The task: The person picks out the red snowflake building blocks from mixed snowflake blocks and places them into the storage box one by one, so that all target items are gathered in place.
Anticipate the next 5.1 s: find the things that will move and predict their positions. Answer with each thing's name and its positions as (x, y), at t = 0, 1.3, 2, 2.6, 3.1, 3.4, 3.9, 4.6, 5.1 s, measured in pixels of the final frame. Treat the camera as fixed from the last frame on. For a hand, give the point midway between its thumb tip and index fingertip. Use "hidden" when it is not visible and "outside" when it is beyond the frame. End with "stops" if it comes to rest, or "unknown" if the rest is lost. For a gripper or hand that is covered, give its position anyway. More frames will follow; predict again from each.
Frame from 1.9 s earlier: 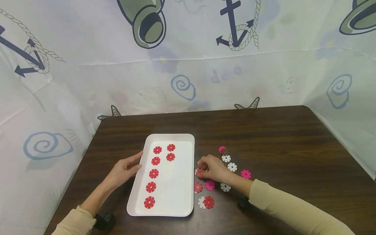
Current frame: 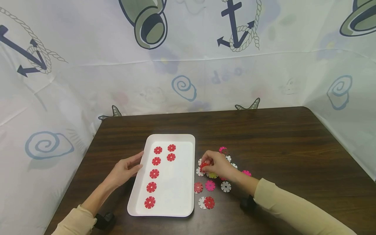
red snowflake block: (204, 167) (175, 160) (170, 167) stops
right hand: (197, 166) (169, 160) (163, 166) (163, 166) (163, 166) (163, 166) (163, 165) (167, 163) (175, 161)

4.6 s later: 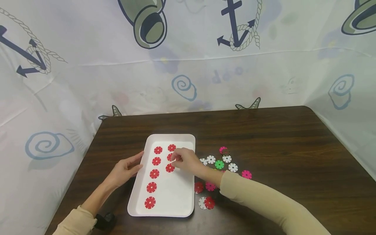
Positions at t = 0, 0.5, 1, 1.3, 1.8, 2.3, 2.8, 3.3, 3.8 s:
right hand: (167, 163) (175, 161) (184, 163) (189, 165) (193, 168) (194, 179) (193, 184) stops

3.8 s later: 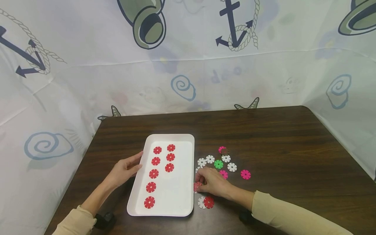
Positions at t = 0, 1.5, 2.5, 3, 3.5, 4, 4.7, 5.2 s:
red snowflake block: (197, 187) (200, 182) (193, 167) (176, 173) (168, 179) stops
right hand: (192, 187) (194, 181) (186, 166) (170, 171) (162, 177) stops

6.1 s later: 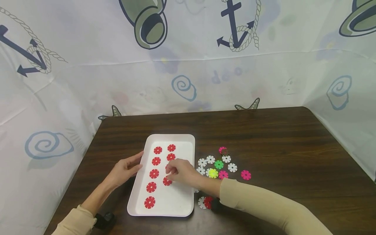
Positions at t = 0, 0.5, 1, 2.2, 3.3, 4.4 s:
red snowflake block: (209, 202) (209, 202) (209, 202) (209, 202) (209, 201) (207, 184)
right hand: (163, 175) (176, 172) (191, 173) (202, 199) (202, 202) (199, 184)

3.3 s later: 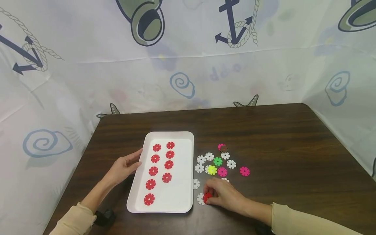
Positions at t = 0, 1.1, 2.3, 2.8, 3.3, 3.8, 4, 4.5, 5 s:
red snowflake block: (208, 198) (206, 181) (166, 185) (165, 193) (165, 194) (165, 194) (165, 194) (165, 194) hidden
right hand: (201, 199) (198, 181) (159, 184) (157, 192) stops

